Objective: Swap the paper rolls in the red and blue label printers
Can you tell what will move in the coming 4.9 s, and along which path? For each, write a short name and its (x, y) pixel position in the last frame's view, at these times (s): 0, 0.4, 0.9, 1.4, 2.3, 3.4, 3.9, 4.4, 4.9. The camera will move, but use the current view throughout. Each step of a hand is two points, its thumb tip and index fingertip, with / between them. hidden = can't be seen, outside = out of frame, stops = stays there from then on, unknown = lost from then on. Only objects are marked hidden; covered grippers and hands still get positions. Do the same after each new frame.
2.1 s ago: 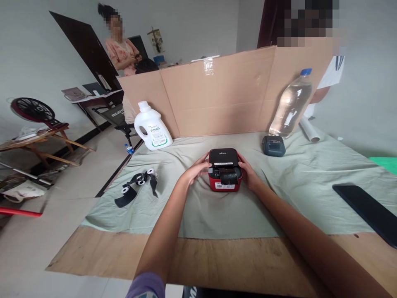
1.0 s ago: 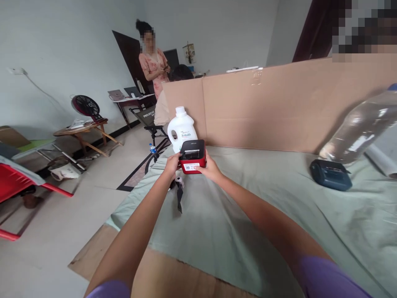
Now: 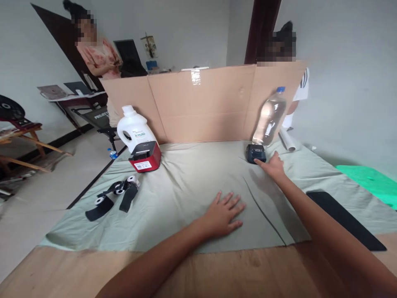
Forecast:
small dark blue label printer: (256, 153) (246, 154) (202, 175) stops
left hand: (241, 224)/(244, 204) (252, 246)/(254, 220) (247, 246)/(254, 224) (191, 167)/(193, 168) (196, 177)/(196, 174) (197, 174)/(194, 177) (197, 174)/(194, 178) (196, 172)/(197, 169) (197, 166)/(197, 160)
right hand: (251, 159)/(272, 150) (237, 160)/(252, 154) (194, 184)/(212, 170) (200, 191)/(208, 164) (200, 189)/(212, 163) (200, 190)/(212, 163) (200, 189)/(213, 163) (201, 189)/(213, 163) (201, 189)/(210, 166)

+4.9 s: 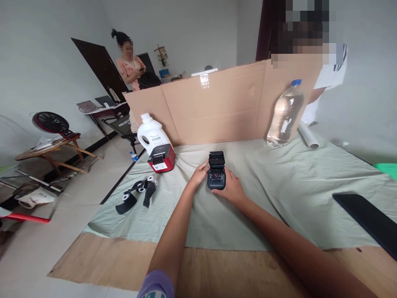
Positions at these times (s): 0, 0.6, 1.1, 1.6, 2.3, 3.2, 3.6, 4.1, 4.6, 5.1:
small dark blue label printer: (216, 176) (216, 176) (216, 174) (216, 173) (216, 173) (216, 173) (215, 166) (215, 166) (215, 166) (215, 177)
thin black paper roll with white core: hidden (217, 167) (215, 164) (160, 172) (138, 195) (140, 199) stops
black paper roll with white core: (151, 181) (151, 181) (151, 181) (151, 181) (151, 181) (152, 179) (210, 181) (210, 184) (207, 184) (216, 169)
left hand: (210, 166)/(209, 160) (214, 174)/(216, 170) (213, 170)/(214, 164) (164, 172)/(163, 168) (142, 195)/(138, 191) (154, 180)/(155, 174) (210, 188)/(211, 177) (214, 190)/(207, 175) (209, 190)/(199, 173) (217, 193)/(205, 175)
right hand: (214, 189)/(222, 166) (214, 188)/(222, 165) (214, 187)/(223, 165) (213, 187)/(222, 165) (212, 187)/(222, 166) (212, 187)/(223, 164) (209, 181)/(206, 178) (209, 184)/(208, 179) (206, 187)/(209, 183) (219, 167)/(217, 165)

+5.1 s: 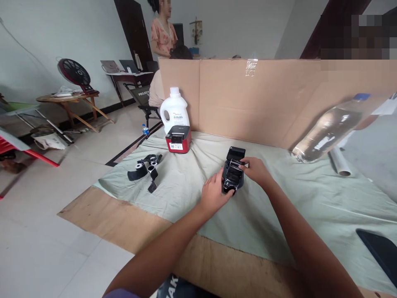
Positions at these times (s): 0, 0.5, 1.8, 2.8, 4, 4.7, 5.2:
small dark blue label printer: (233, 174) (234, 172) (233, 171) (232, 175) (231, 173) (234, 173) (245, 167)
left hand: (233, 191)/(224, 169) (226, 189)/(231, 178) (227, 184)/(231, 183) (229, 192)/(232, 192) (230, 189)/(234, 188) (228, 182)/(227, 171) (244, 180)/(243, 162)
right hand: (240, 166)/(237, 163) (239, 162)/(237, 161) (239, 155)/(239, 153) (235, 168)/(234, 162) (229, 170)/(232, 161) (240, 162)/(241, 164) (263, 159)/(252, 156)

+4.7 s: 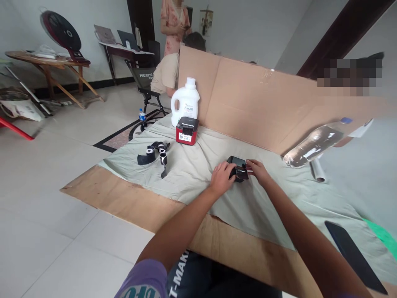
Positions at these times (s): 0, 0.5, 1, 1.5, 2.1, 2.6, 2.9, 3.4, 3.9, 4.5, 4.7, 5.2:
red and black label printer: (187, 131) (187, 131) (187, 131) (187, 131) (189, 130) (187, 131) (200, 132) (248, 170) (246, 174) stops
small dark blue label printer: (238, 169) (248, 165) (289, 173) stops
left hand: (235, 177)/(234, 166) (247, 176)/(248, 161) (285, 180)/(290, 170) (279, 177)/(285, 168) (193, 134)/(186, 128) (178, 130)/(175, 127) (191, 132)/(191, 129) (244, 180)/(239, 172) (241, 183)/(239, 172) (243, 182)/(235, 173) (244, 180)/(235, 174) (244, 170)/(231, 174)
right hand: (245, 161)/(244, 162) (268, 160)/(256, 156) (310, 171)/(299, 168) (310, 175)/(302, 171) (254, 160)/(254, 153) unknown

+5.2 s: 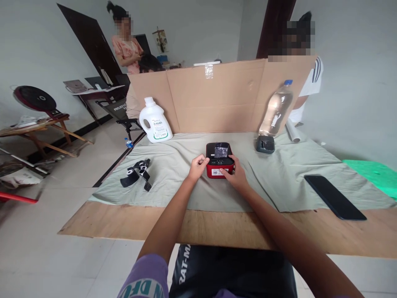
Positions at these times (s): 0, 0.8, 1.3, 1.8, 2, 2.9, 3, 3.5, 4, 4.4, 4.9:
thin black paper roll with white core: (145, 173) (145, 173) (145, 173) (145, 173) (145, 173) (145, 173) (145, 173) (143, 174) (175, 148) (220, 151) (218, 154)
black paper roll with white core: hidden hidden (219, 153) (218, 154) (217, 153) (158, 155) (157, 160) stops
left hand: (209, 157)/(203, 165) (208, 160)/(211, 156) (211, 161)/(215, 158) (211, 162)/(215, 157) (210, 161)/(213, 155) (198, 155)/(198, 150) (198, 154)/(198, 150) (199, 155)/(199, 151) (203, 157)/(202, 151) (211, 162)/(209, 153) (219, 168)/(221, 160)
right hand: (221, 169)/(228, 156) (223, 170)/(230, 153) (235, 162)/(228, 154) (215, 158)/(215, 157) (212, 155)/(215, 155) (159, 154)/(155, 153) (158, 160)/(156, 158) (147, 172)/(139, 173) (175, 149)/(171, 141) (219, 150)/(214, 149) (217, 153)/(211, 152)

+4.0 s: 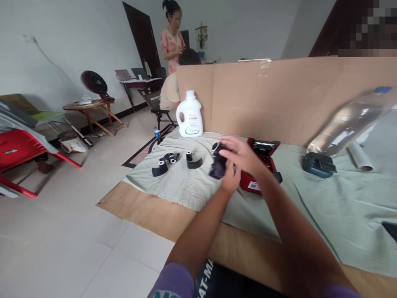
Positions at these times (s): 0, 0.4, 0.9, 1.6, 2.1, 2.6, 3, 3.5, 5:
thin black paper roll with white core: (218, 151) (261, 163) (257, 165) hidden hidden hidden hidden hidden hidden
left hand: (241, 166)/(239, 158) (252, 174)/(250, 163) (260, 183)/(263, 175) (261, 183)/(263, 175) (257, 179)/(250, 164) (255, 179)/(250, 162) (254, 177)/(250, 166) (252, 175)/(250, 166) (250, 174)/(250, 167)
right hand: (220, 153)/(215, 142) (261, 162)/(255, 159) (257, 165)/(249, 161) (278, 158)/(276, 150) (276, 167)/(269, 157) (281, 167)/(272, 158) (276, 169)/(271, 157) stops

